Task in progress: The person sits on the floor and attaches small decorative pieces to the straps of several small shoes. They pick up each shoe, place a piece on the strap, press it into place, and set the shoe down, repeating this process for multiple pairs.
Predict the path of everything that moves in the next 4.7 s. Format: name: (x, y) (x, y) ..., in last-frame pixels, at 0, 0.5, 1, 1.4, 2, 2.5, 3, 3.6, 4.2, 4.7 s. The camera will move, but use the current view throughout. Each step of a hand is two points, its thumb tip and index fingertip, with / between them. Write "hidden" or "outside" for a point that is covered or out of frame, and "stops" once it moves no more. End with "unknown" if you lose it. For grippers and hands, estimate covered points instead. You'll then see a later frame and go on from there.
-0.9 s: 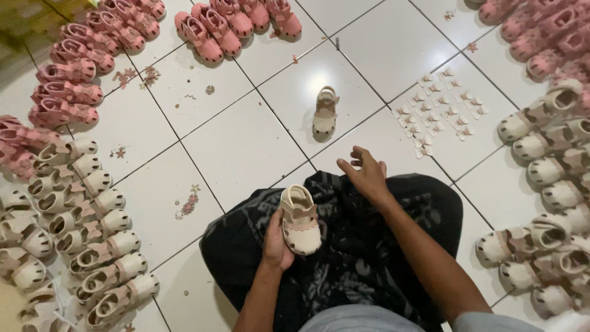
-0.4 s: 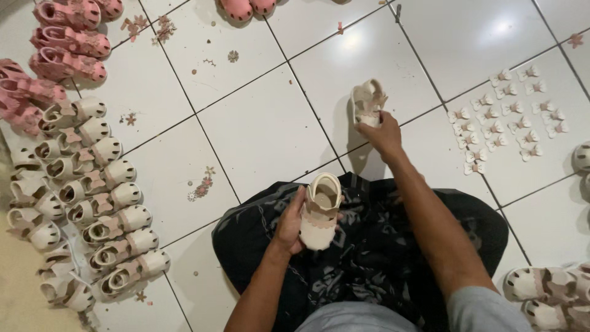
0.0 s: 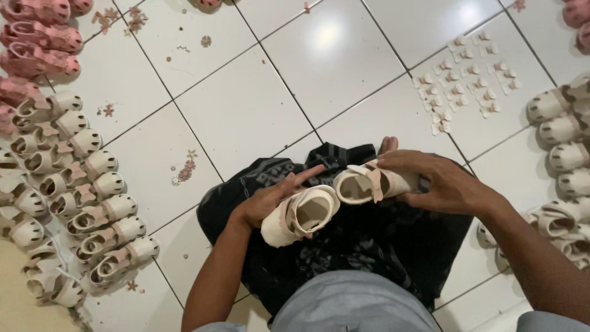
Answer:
cream shoe with tan strap: (300, 217) (315, 255) (308, 257) (329, 253) (508, 193) (519, 195) stops
cream shoe with tan strap: (373, 184) (394, 244) (403, 266) (410, 251) (582, 191) (570, 186) stops
white butterfly decoration: (441, 127) (441, 127) (441, 127) (441, 127) (441, 127) (441, 127) (436, 135) (434, 183) (441, 180) (468, 171)
white butterfly decoration: (441, 117) (441, 117) (441, 117) (441, 117) (441, 117) (441, 117) (441, 117) (441, 117) (435, 127) (415, 137)
left hand: (290, 174)/(321, 170) (331, 209)/(348, 208) (330, 218)/(341, 228) (326, 195)/(346, 222) (307, 169)/(324, 172) (325, 148)/(324, 144) (328, 161)/(325, 156) (428, 137)/(433, 124) (423, 135)/(425, 133) (411, 142)/(414, 130)
right hand: (407, 201)/(378, 160) (416, 252)/(389, 218) (397, 285)/(387, 237) (371, 265)/(368, 255) (525, 188)/(537, 191) (442, 152)/(450, 135) (431, 144)/(434, 140) (427, 187)/(431, 181) (435, 184)/(437, 187) (467, 181)/(469, 176)

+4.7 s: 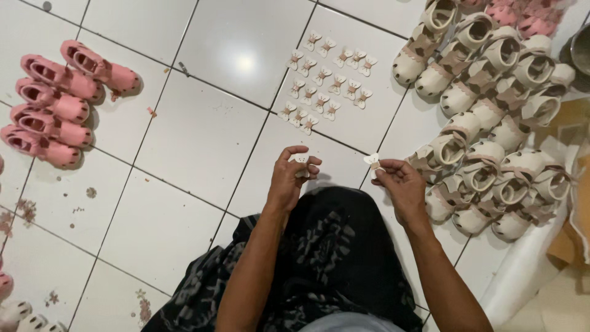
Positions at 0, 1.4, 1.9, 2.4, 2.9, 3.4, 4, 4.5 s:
white butterfly decoration: (372, 160) (269, 204) (268, 209) (263, 215) (272, 209) (287, 231) (295, 245) (354, 268)
white butterfly decoration: (301, 165) (279, 215) (280, 218) (275, 222) (285, 216) (284, 245) (302, 260) (341, 281)
white butterfly decoration: (362, 98) (362, 98) (362, 98) (372, 103) (315, 185) (295, 232) (329, 236) (380, 274)
left hand: (306, 167)/(306, 151) (275, 212)/(277, 215) (275, 217)/(280, 216) (272, 220)/(277, 220) (282, 214)/(288, 213) (297, 236)/(301, 237) (304, 252)/(309, 253) (356, 278)/(353, 281)
right hand: (378, 170)/(379, 162) (358, 92)/(374, 99) (367, 98)/(380, 76) (369, 100)/(377, 96) (321, 183)/(318, 180) (303, 231)/(297, 226) (322, 236)/(320, 220) (359, 272)/(358, 253)

